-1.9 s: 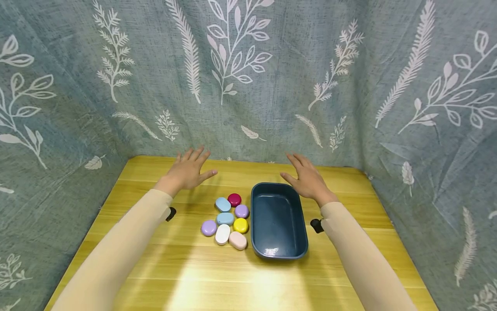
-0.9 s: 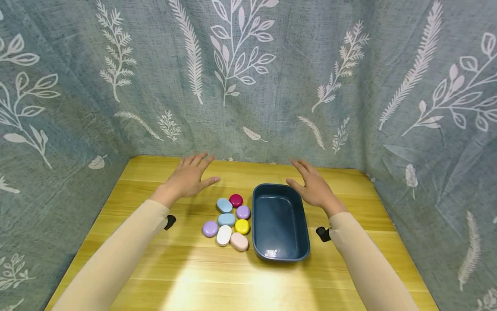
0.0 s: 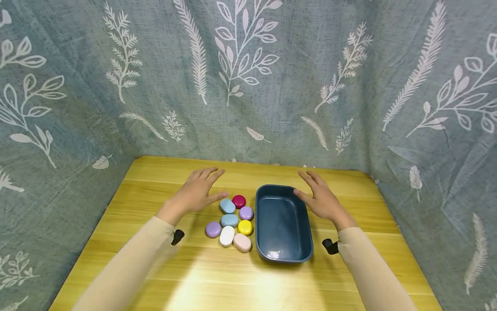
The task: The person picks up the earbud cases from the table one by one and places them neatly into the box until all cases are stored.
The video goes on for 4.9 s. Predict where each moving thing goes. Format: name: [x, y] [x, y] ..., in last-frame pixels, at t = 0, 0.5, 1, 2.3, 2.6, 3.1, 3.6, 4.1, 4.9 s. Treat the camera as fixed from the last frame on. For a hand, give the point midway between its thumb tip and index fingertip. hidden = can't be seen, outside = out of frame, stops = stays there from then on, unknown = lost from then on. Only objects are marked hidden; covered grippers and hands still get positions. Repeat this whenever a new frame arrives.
left hand: [233, 181] [234, 189] [236, 201] [241, 230] [241, 231] [240, 234] [240, 234] [240, 235] [243, 229]
right hand: [300, 180] [301, 186] [303, 190] [301, 203] [300, 205] [302, 206] stops

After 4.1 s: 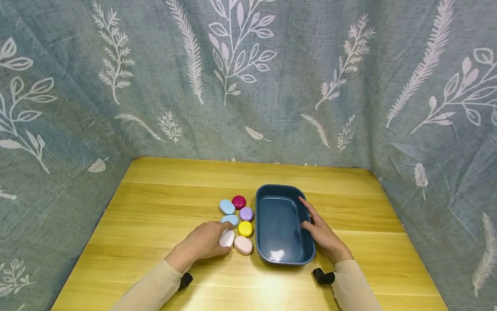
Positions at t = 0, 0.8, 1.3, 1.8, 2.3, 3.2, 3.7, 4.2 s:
white oval earbud case: [226, 238] [229, 233] [235, 230] [243, 229] [250, 229] [261, 230] [265, 231] [267, 231]
left hand: [239, 236] [242, 230] [248, 228] [254, 227] [261, 228] [271, 228] [275, 230] [277, 230]

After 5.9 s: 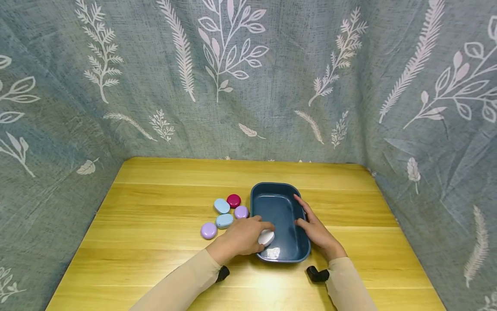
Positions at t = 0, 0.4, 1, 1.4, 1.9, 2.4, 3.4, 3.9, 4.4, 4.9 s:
left hand: [275, 236] [274, 238] [274, 241] [277, 240] [274, 237] [275, 237] [274, 228] [267, 219] [260, 215] [248, 216]

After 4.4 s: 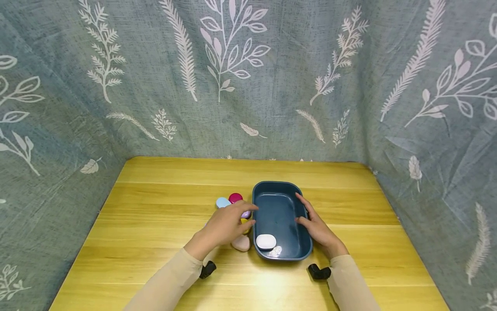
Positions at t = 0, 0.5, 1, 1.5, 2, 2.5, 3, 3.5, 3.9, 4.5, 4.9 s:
light blue oval earbud case: [227, 218] [227, 218] [227, 218] [227, 218] [229, 218] [231, 219] [232, 220] [232, 220] [232, 219] [234, 216] [238, 214]
left hand: [262, 214] [250, 215] [243, 215] [240, 215] [239, 216] [238, 217] [239, 219] [239, 219] [240, 217] [243, 214] [246, 212]

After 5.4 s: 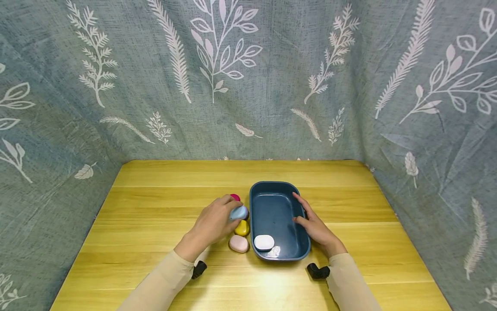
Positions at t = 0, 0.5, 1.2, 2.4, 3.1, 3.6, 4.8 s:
light blue oval earbud case: [238, 213] [242, 213] [251, 213] [262, 217] [264, 220] [264, 223] [265, 225]
left hand: [247, 211] [252, 210] [261, 210] [271, 214] [275, 217] [274, 220] [274, 222]

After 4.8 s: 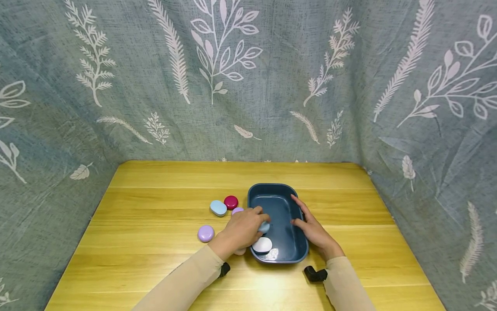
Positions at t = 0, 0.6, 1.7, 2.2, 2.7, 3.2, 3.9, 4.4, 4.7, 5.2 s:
left hand: [272, 224] [271, 225] [270, 225] [271, 225] [273, 224] [271, 222] [261, 215] [251, 216] [248, 224] [247, 236]

